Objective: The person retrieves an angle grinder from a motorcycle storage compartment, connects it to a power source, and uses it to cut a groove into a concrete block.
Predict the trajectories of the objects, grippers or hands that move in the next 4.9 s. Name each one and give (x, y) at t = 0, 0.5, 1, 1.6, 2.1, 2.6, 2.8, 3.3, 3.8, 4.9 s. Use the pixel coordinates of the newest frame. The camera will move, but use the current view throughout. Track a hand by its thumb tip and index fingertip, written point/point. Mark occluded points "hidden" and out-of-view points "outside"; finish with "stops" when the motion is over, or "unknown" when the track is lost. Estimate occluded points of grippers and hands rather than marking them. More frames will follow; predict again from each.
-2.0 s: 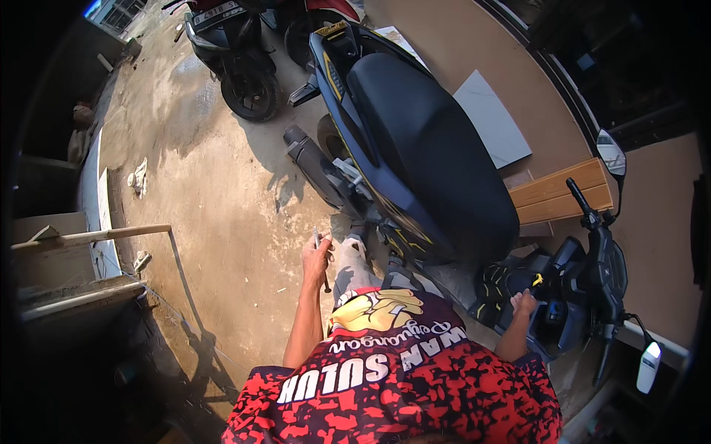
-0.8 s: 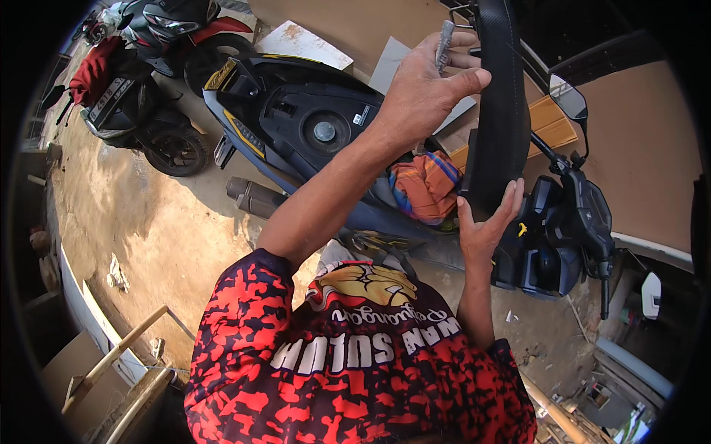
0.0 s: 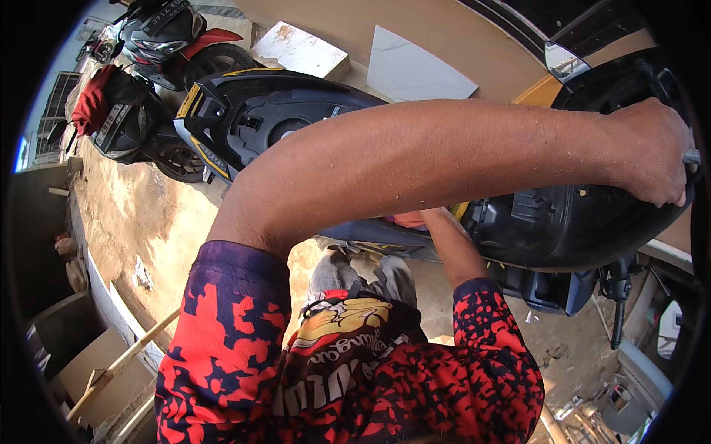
red and black corded angle grinder: hidden hidden hidden hidden (410, 160) (421, 166) (413, 155) (502, 268) (529, 346) (230, 289)
black hinged scooter seat: (578, 178) (574, 190) (574, 190) (574, 190) (574, 190) (574, 190) (574, 190) (574, 190) (574, 190) (441, 115)
orange and purple cloth bundle: (409, 219) (442, 207) (435, 204) (427, 194) (433, 206) (440, 212) (438, 209) (431, 188) (423, 186) (423, 186)
gray marker pen: hidden (371, 123) (409, 211) (416, 230) (422, 228) (430, 246) (432, 243) (404, 181) hidden hidden
left hand: (666, 194)/(665, 158) (389, 134)/(386, 129) (415, 219)/(413, 202) (420, 239)/(421, 219) (422, 240)/(422, 217) (426, 255)/(426, 228) (429, 253)/(428, 224) (404, 188)/(399, 172) (479, 347)/(506, 287) (234, 300)/(218, 274)
right hand: (397, 180)/(397, 160) (450, 221)/(447, 203) (432, 198)/(424, 177) (387, 167)/(397, 150) (398, 161)/(407, 157) (436, 161)/(441, 158) (447, 152)/(451, 147) (602, 331)/(595, 284) (548, 356)/(547, 337) (415, 159)/(462, 98)

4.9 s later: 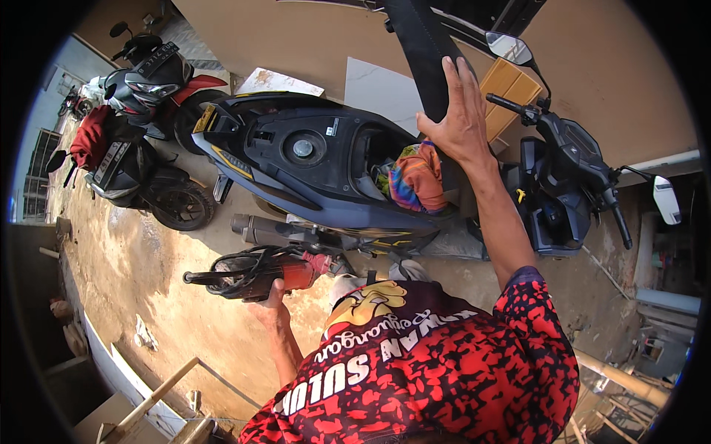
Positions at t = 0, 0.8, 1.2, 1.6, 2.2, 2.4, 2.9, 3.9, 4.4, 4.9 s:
red and black corded angle grinder: (267, 274) (221, 328) (234, 361) (240, 369) (230, 415) (200, 399) (163, 368) (113, 352) (94, 351) (88, 362)
black hinged scooter seat: (435, 72) (316, 158) (320, 150) (311, 157) (234, 155) (234, 155) (234, 155) hidden hidden hidden
gray marker pen: hidden hidden (259, 368) (267, 374) (252, 418) (219, 407) (177, 376) hidden hidden hidden
left hand: (274, 280)/(250, 264) (225, 330)/(212, 327) (233, 365)/(219, 365) (241, 368)/(225, 369) (227, 409)/(224, 410) (198, 398)/(197, 399) (158, 370)/(157, 372) (111, 345)/(113, 353) (91, 346)/(96, 354) (83, 355)/(89, 363)
right hand: (422, 114)/(446, 58) (311, 135)/(316, 104) (269, 150)/(272, 125) (277, 159)/(269, 134) (253, 129)/(259, 123) (272, 119)/(272, 115) (258, 70)/(271, 48) (159, 225)/(159, 213) (123, 275)/(125, 272) (83, 340)/(86, 342)

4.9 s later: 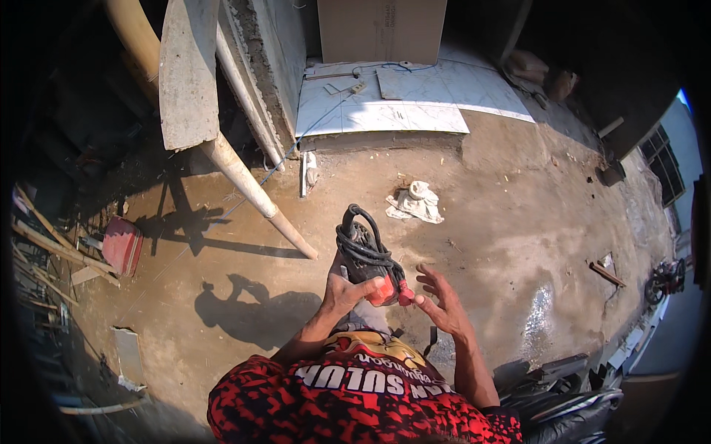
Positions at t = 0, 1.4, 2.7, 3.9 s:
red and black corded angle grinder: (366, 263) (450, 90) (446, 47) (480, 4)
gray marker pen: hidden (465, 104) (453, 51) hidden
left hand: (382, 281)/(372, 247) (449, 84)/(436, 84) (450, 47)/(441, 46) (484, 2)/(481, 3)
right hand: (417, 297)/(424, 267) (513, 172)/(509, 174) (480, 67)/(478, 72) (488, 10)/(486, 13)

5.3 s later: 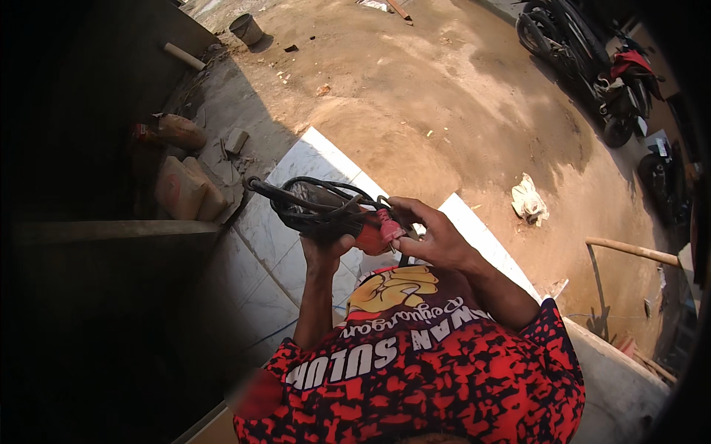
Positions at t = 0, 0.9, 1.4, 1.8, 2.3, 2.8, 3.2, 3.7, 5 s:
red and black corded angle grinder: (339, 216) (338, 163) (338, 171) (333, 172) (343, 179) (357, 189) (366, 206) (385, 193) (432, 278)
left hand: (356, 239)/(334, 197) (342, 176)/(347, 150) (340, 190)/(348, 154) (345, 203)/(347, 166) (357, 208)/(352, 164) (368, 218)/(365, 169) (365, 237)/(380, 196) (389, 211)/(395, 171) (443, 294)/(444, 248)
right hand: (398, 242)/(392, 201) (374, 203)/(379, 181) (368, 215)/(378, 208) (376, 203)/(388, 200) (380, 212)/(390, 205) (383, 223)/(398, 209) (412, 231)/(412, 221) (430, 258)/(402, 243) (577, 365)/(573, 360)

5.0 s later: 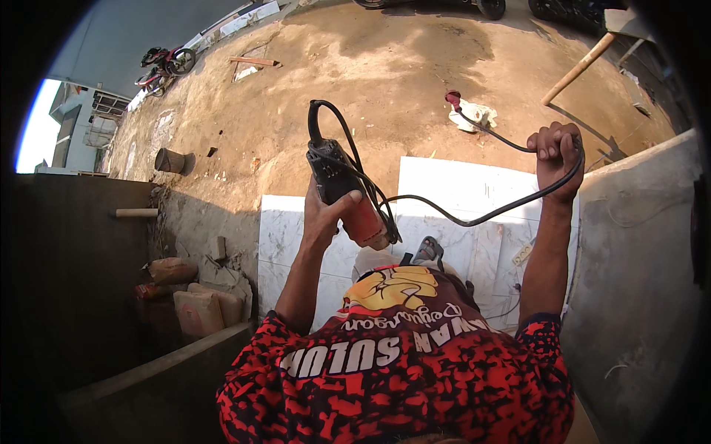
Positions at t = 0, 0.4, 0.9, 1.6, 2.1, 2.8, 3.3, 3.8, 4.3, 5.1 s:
red and black corded angle grinder: (347, 194) (274, 189) (235, 178) (230, 178) (237, 200) (196, 182) (248, 202) (301, 214) (377, 231) (431, 210)
gray marker pen: hidden hidden hidden hidden hidden hidden hidden hidden (354, 213) (354, 248)
left hand: (358, 196)/(343, 168) (240, 180)/(259, 163) (217, 189)/(232, 158) (229, 194)/(220, 164) (236, 206)/(233, 182) (181, 183)/(178, 173) (252, 201)/(241, 183) (309, 222)/(298, 204) (364, 250)/(390, 237) (367, 253)/(372, 243)
right hand: (556, 139)/(548, 140) (407, 259)/(405, 244) (325, 216)/(336, 219) (313, 163)/(283, 178) (412, 157)/(360, 186) (453, 252)/(451, 258) (495, 301)/(495, 306) (440, 321)/(444, 323) (390, 236)/(380, 242) (423, 234)/(440, 221)

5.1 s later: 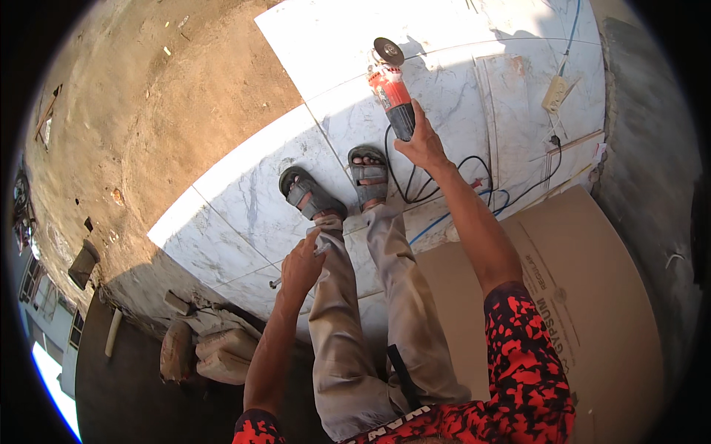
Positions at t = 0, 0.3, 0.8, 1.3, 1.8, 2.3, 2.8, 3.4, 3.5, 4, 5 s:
red and black corded angle grinder: (391, 92) (385, 72) (377, 79) (374, 91) (374, 91) (374, 91) (374, 91) hidden hidden hidden hidden
gray marker pen: (298, 266) (307, 300) (307, 310) hidden hidden hidden hidden hidden hidden hidden hidden
left hand: (323, 254)/(317, 229) (317, 304)/(310, 296) (313, 311)/(306, 304) (334, 329)/(323, 321) (325, 378)/(324, 370) (351, 375)/(362, 363) (288, 397)/(302, 384) (219, 404)/(234, 393) (211, 405)/(226, 394) (212, 408)/(221, 400) (205, 410)/(204, 399)
right hand: (397, 142)/(416, 100) (397, 115)/(409, 78) (397, 118)/(405, 85) (414, 200)/(404, 174) (453, 330)/(442, 292) (363, 399)/(357, 372) (259, 406)/(253, 383) (142, 363)/(140, 344) (135, 359)/(133, 340) (161, 371)/(161, 360) (160, 404)/(161, 397)

